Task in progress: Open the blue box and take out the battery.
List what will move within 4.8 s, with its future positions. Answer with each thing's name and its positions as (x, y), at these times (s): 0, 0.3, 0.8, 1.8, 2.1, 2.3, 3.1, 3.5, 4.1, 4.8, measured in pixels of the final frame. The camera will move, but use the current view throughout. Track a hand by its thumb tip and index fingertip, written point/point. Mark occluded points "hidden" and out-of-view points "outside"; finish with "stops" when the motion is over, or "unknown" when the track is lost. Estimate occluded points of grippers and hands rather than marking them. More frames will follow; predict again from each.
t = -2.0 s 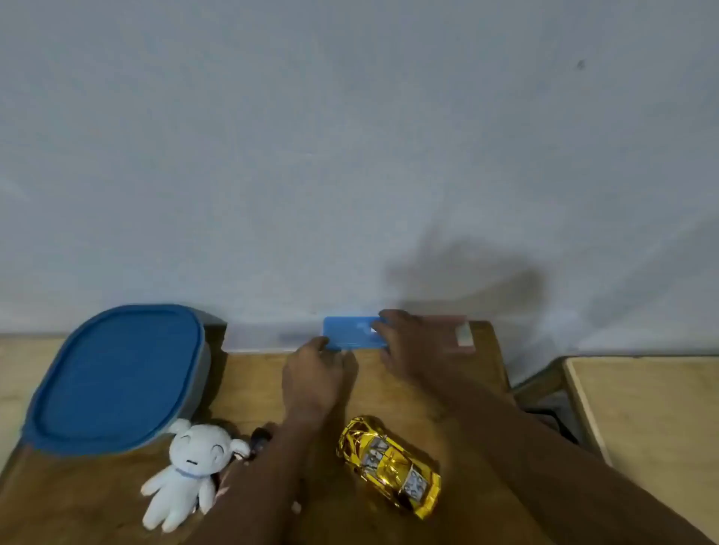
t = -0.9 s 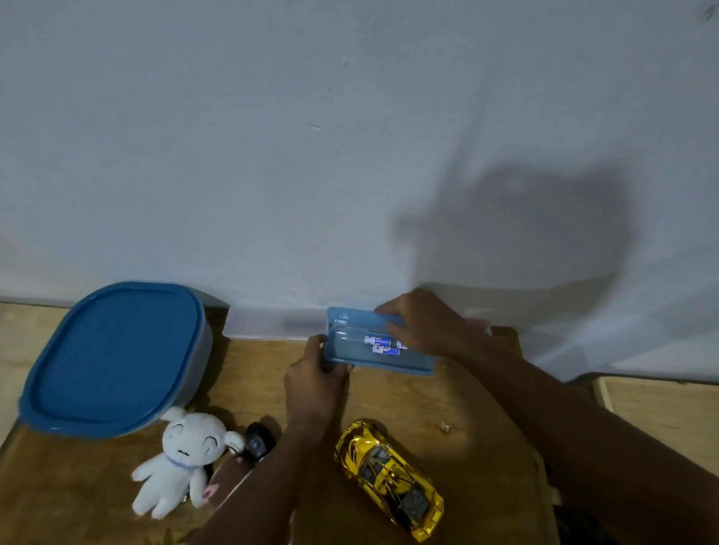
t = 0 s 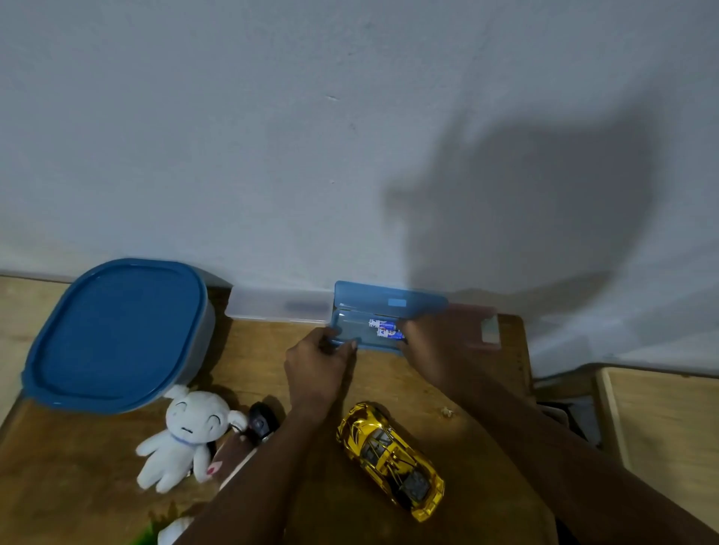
bunch of blue and white batteries: (386, 329) (385, 330) (385, 333) (366, 334) (373, 329) (388, 369) stops
left hand: (355, 341)/(338, 330) (353, 341)/(336, 329) (352, 341)/(335, 329) (354, 340)/(337, 330) (355, 340)/(339, 331) (353, 341)/(338, 332) (355, 339)/(337, 334) (355, 334)/(336, 325) (363, 331)/(357, 307) (351, 376)/(342, 346)
right hand: (403, 338)/(405, 336) (401, 339)/(391, 328) (398, 343)/(388, 327) (378, 332)/(372, 331) (375, 335)/(371, 327) (392, 371)/(382, 360) (431, 321)/(443, 313) (422, 347)/(421, 329) (428, 342)/(423, 322) (409, 371)/(402, 343)

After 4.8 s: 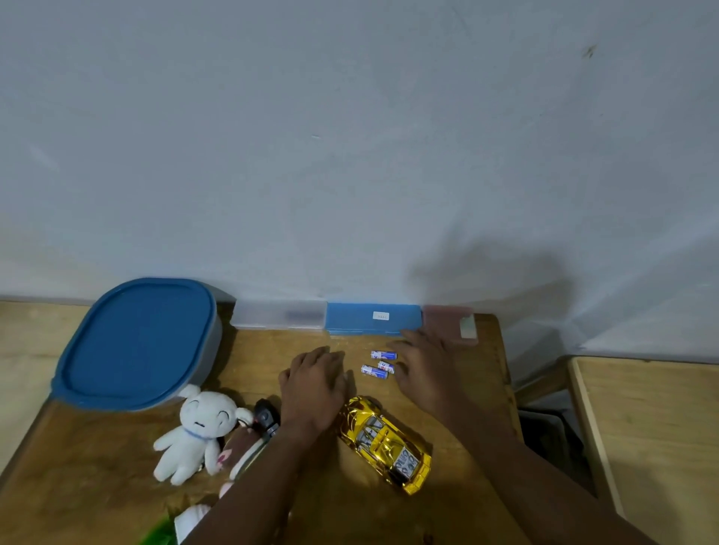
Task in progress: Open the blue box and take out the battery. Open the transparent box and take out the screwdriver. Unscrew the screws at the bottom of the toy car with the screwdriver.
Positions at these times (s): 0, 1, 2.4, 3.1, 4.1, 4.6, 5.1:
transparent plastic box: (279, 315) (271, 328) stops
black-handled screwdriver: hidden hidden (289, 332) (302, 331) (362, 489) (341, 475) (382, 453)
gold toy car: (383, 444) (383, 444) (383, 444) (383, 444) (340, 492) (307, 469) (327, 445)
left hand: (345, 370)/(336, 346) (257, 350)/(227, 328) (275, 344)/(245, 335) (279, 354)/(266, 340) (356, 470)/(318, 443) (293, 450)/(323, 439) (320, 425)/(330, 402)
right hand: (397, 364)/(390, 341) (270, 344)/(270, 321) (310, 304)/(296, 302) (297, 336)/(298, 335) (352, 494)/(348, 480) (353, 470)/(345, 490) (375, 444)/(374, 436)

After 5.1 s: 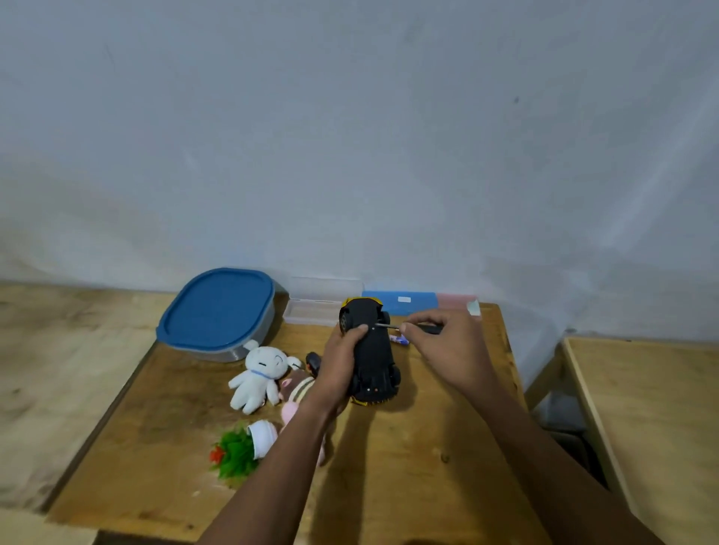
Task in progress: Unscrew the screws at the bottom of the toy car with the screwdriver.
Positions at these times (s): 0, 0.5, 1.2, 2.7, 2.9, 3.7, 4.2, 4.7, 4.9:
black-handled screwdriver: (410, 327) (414, 317) stops
gold toy car: (370, 351) (374, 338) (372, 338) (384, 347) stops
left hand: (367, 327)/(372, 321) (373, 314)/(374, 306) (371, 317)/(374, 304) (381, 322)/(383, 313) stops
right hand: (405, 324)/(404, 321) (409, 314)/(408, 313) (412, 323)/(404, 312) (414, 290)/(411, 283) (415, 306)/(404, 275) (411, 292)/(416, 294) (407, 297)/(411, 292) (408, 298)/(411, 290) (413, 304)/(405, 294)

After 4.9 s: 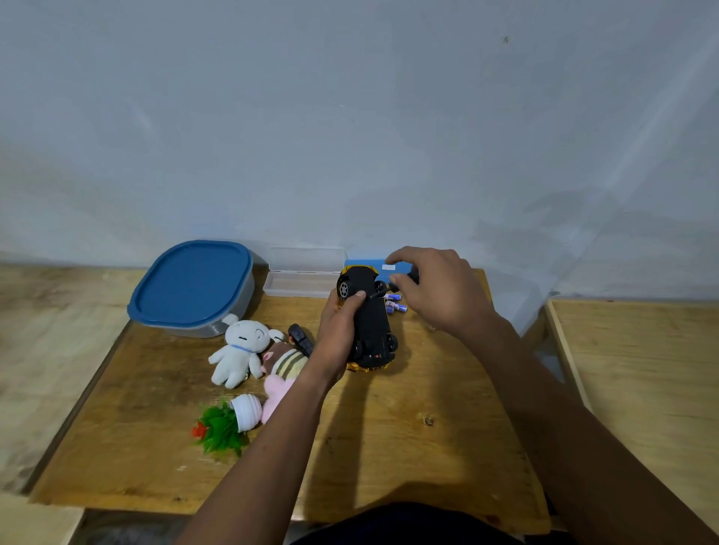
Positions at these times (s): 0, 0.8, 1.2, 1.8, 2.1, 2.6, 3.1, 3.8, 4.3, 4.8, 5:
black-handled screwdriver: (395, 284) (396, 288) (397, 288) (399, 292) (398, 289) (397, 291) (399, 290) (398, 285) (409, 281) (394, 288) (396, 286)
left hand: (363, 293)/(365, 283) (364, 295)/(367, 284) (364, 295)/(367, 284) (365, 298)/(368, 287) (365, 299)/(365, 289) (371, 309)/(366, 293) (372, 307)/(367, 290) (373, 306)/(368, 289) (370, 306)/(371, 290) (375, 311)/(378, 289) (376, 311)/(379, 289)
right hand: (394, 271)/(386, 261) (400, 290)/(381, 272) (396, 277)/(389, 265) (400, 286)/(391, 278) (407, 293)/(388, 288) (404, 290)/(389, 291) (396, 276)/(394, 274) (399, 280)/(387, 269) (411, 293)/(406, 287) (391, 295)/(401, 313) (393, 294)/(407, 310)

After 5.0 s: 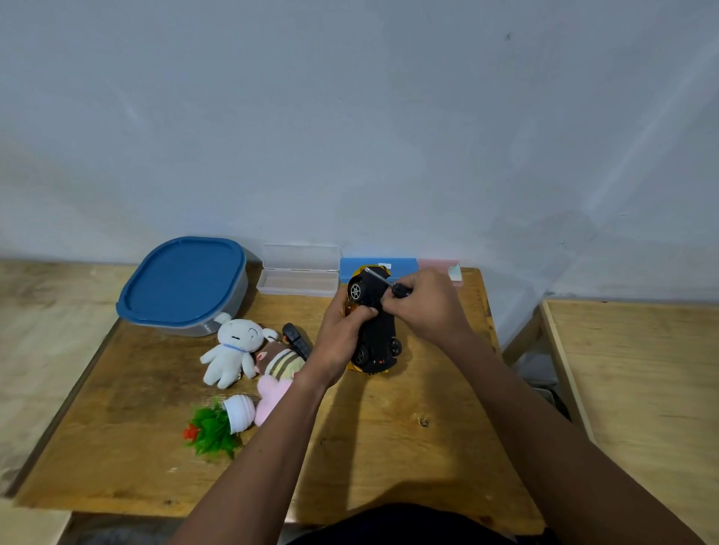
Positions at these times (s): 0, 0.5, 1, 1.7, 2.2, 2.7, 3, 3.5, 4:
left hand: (372, 312)/(374, 290) (376, 313)/(369, 292) (371, 309)/(362, 284) stops
right hand: (389, 295)/(403, 311) (391, 299)/(394, 310) (402, 295)/(394, 292) (401, 293)/(394, 290) (400, 293)/(393, 287) (406, 280)/(431, 301) (397, 288)/(391, 277) (390, 268)/(396, 279) (382, 259)/(390, 262)

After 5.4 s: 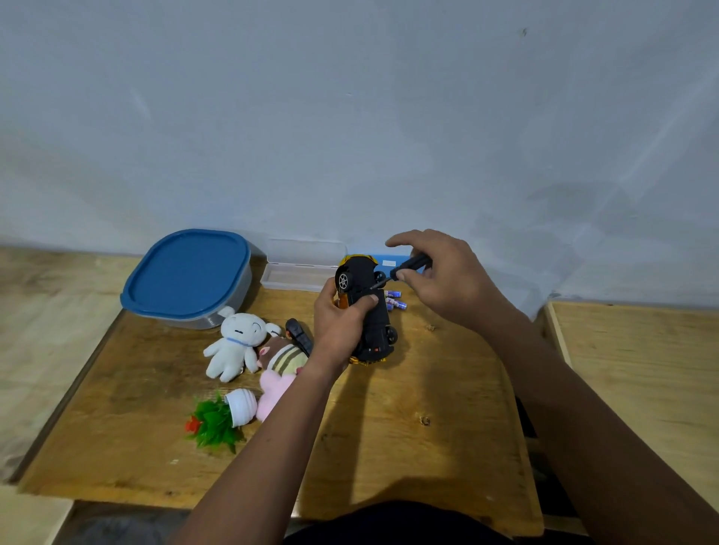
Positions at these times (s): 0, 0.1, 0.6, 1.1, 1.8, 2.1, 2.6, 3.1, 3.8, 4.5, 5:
black-handled screwdriver: (401, 271) (401, 270) (405, 273) (405, 273) (406, 274) (407, 279) (408, 282) (410, 286) (406, 286) (467, 358) (474, 378)
gold toy car: (365, 309) (365, 309) (366, 307) (367, 308) (367, 310) (368, 311) (370, 312) (372, 315) (378, 316) (394, 358) (401, 380)
left hand: (374, 298)/(362, 278) (374, 298)/(363, 278) (375, 298)/(364, 279) (376, 296)/(363, 277) (376, 300)/(365, 280) (378, 302)/(369, 283) (378, 302)/(369, 282) (380, 303)/(370, 284) (380, 306)/(382, 287) (394, 345)/(397, 335) (399, 364)/(404, 362)
right hand: (399, 269)/(388, 247) (398, 275)/(387, 247) (397, 271)/(396, 250) (398, 264)/(402, 247) (409, 273)/(394, 263) (403, 262)/(407, 268) (400, 275)/(405, 272) (415, 287)/(401, 273) (389, 295)/(389, 301) (454, 368)/(464, 381) (468, 387)/(471, 391)

